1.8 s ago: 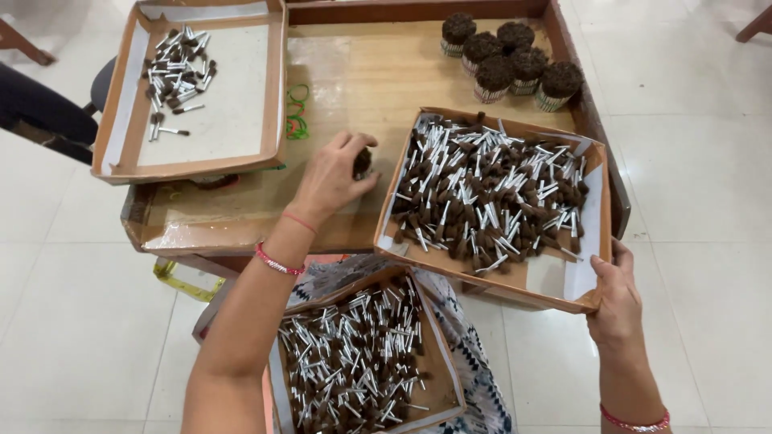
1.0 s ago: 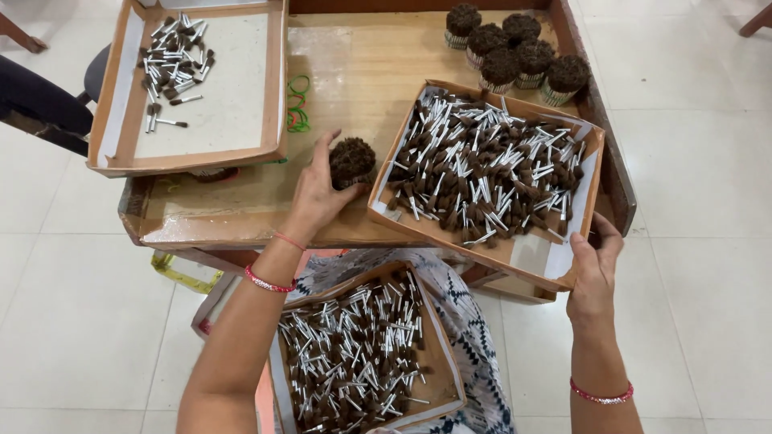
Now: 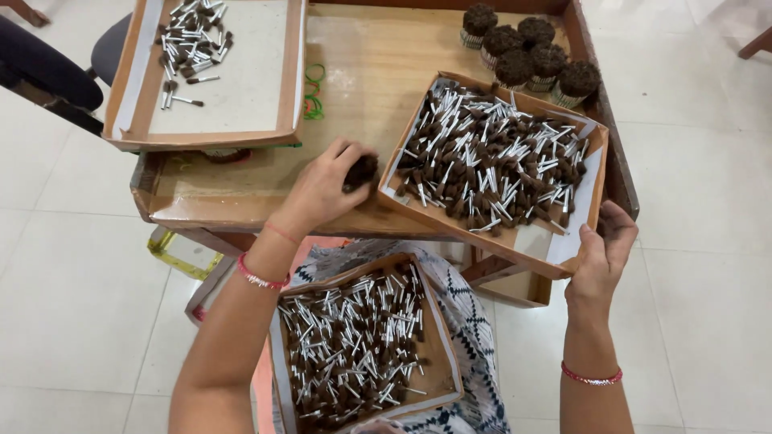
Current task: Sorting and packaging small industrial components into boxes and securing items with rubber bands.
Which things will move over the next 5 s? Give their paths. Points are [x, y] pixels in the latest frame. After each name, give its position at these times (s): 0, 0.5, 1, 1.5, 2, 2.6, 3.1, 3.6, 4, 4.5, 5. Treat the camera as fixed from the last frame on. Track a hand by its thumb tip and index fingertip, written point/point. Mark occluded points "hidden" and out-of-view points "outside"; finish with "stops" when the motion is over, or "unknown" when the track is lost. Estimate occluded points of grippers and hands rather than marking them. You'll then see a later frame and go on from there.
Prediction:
small bundle of brown brush heads: [358, 172] [307, 189] [316, 181] [330, 200] [333, 151] [363, 135] [365, 138] [362, 131] stops
brown cardboard tray full of brush heads: [495, 169] [491, 154] stops
left hand: [368, 185]/[371, 156] [312, 210]/[300, 164] [318, 218]/[300, 160] [352, 177]/[351, 159] [356, 164]/[341, 116] [378, 139]/[373, 100] [374, 154]/[372, 117] [363, 151]/[363, 121] [374, 129]/[366, 81] [364, 154]/[362, 110] [372, 152]/[363, 119]
right hand: [590, 227]/[606, 204] [327, 217]/[339, 169] [330, 212]/[349, 176] [340, 214]/[354, 176] [394, 215]/[391, 200] [391, 233]/[391, 219] [387, 230]/[391, 216] [387, 233]/[388, 219] [387, 234]/[388, 220] [387, 231]/[388, 220] [387, 228]/[389, 214]

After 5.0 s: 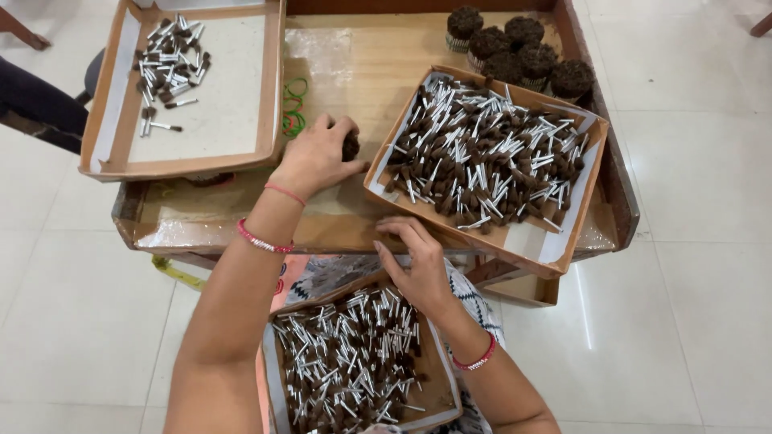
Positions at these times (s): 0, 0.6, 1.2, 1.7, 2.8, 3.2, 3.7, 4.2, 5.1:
small bundle of brown brush heads: [347, 145] [346, 129] [445, 27] stops
brown cardboard tray full of brush heads: [486, 164] [486, 164] [486, 164] [486, 195] [213, 43] [195, 46] [172, 43] [184, 48] [113, 47]
shallow cardboard tray with a few brush heads: [189, 82] [189, 82] [189, 82] [185, 94] [13, 180] [14, 236] [40, 218] [71, 241] [61, 224]
left hand: [362, 166]/[352, 132] [351, 154]/[341, 110] [376, 201]/[370, 180] [58, 175]/outside outside outside outside outside outside
right hand: [378, 247]/[380, 232] [378, 247]/[381, 232] [601, 291]/[615, 279] [570, 254]/[546, 252] [268, 119]/[281, 112] [218, 107]/[232, 111] [245, 85]/[249, 103] [326, 64]/[334, 67] [274, 83]/[312, 90]

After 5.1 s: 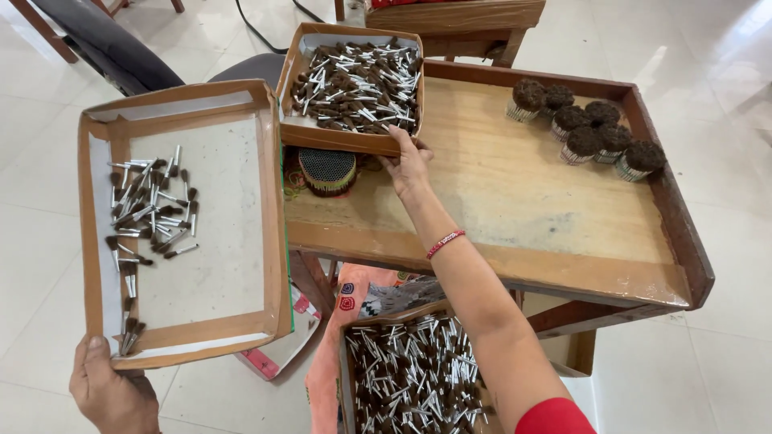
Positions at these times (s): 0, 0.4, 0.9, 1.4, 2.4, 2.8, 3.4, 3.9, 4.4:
brown cardboard tray full of brush heads: [353, 87] [373, 112] stops
shallow cardboard tray with a few brush heads: [185, 223] [205, 240] [183, 280] [366, 203] [532, 288] [532, 288] [532, 288] [509, 253] [567, 174]
deep brown cardboard box full of brush heads: [416, 376] [416, 376] [414, 373] [531, 371] [601, 191] [357, 67] [349, 42] outside outside
left hand: [93, 343]/[112, 329] [100, 362]/[127, 353] [156, 386]/[127, 382] [233, 256]/[246, 242] [488, 220]/[456, 169] [261, 101]/[261, 76] [253, 64]/[252, 78] outside outside
right hand: [395, 126]/[415, 136] [435, 200]/[452, 178] [497, 373]/[496, 365] [647, 372]/[631, 363] [753, 209]/[727, 203] [458, 82]/[449, 81] [509, 78]/[509, 78] [620, 160]/[624, 161] [717, 115]/[710, 123]

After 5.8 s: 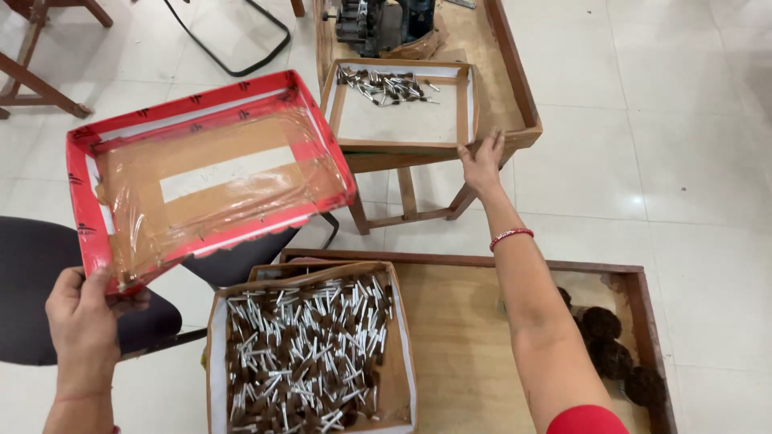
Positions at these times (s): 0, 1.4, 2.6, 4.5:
red tray with serrated edge: [211, 181] outside outside outside
white square box lid: hidden hidden outside [170, 406]
left hand: [100, 265]/[110, 271] outside outside [256, 410]/[256, 408]
right hand: [460, 144]/[495, 125] outside outside outside

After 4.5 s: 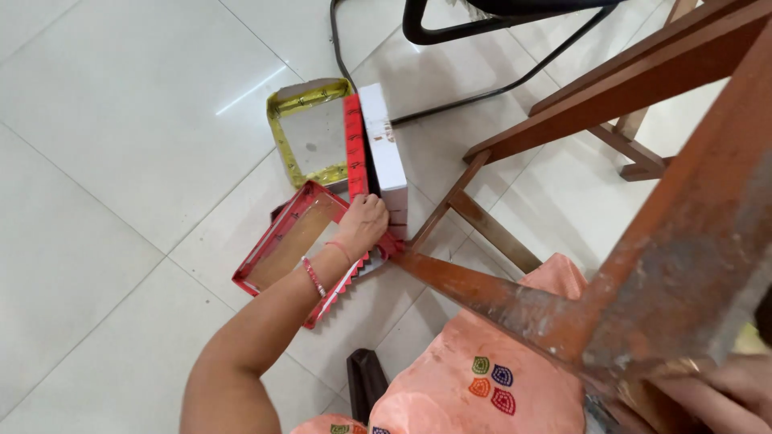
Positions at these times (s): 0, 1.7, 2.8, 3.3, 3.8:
red tray with serrated edge: [296, 251] [296, 251] [294, 234] [373, 174] [373, 174]
red box with brown tape and white patch: [357, 151] [481, 427] hidden hidden outside
white square box lid: [386, 151] [359, 215] [406, 151] stops
left hand: [378, 224]/[376, 220] [315, 243]/[305, 199] [313, 254]/[297, 266] [372, 238]/[362, 229] [393, 376]/[401, 347]
right hand: [612, 390]/[643, 352] outside unknown

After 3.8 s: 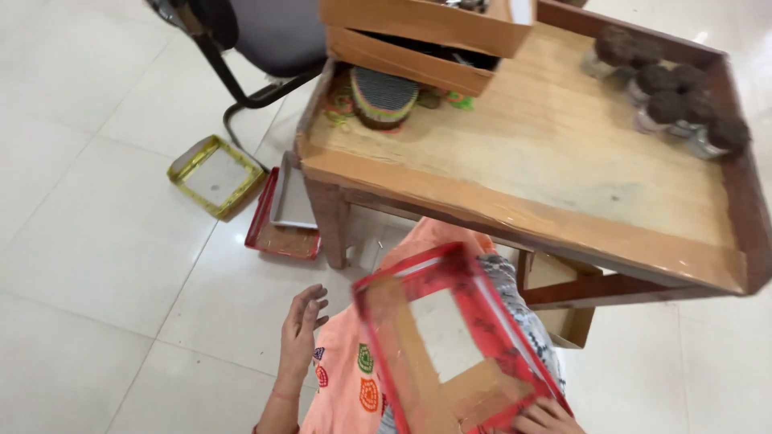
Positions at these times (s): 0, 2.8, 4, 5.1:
red box with brown tape and white patch: [456, 344] hidden [521, 350] [521, 350]
large banded bundle of metal-ferrule brush heads: [384, 96] [384, 96] [409, 113] [556, 168]
green rubber band: hidden hidden [470, 129] [587, 171]
left hand: [312, 301]/[318, 288] [343, 249]/[339, 243] [463, 151]/[421, 93] [581, 178]/[590, 150]

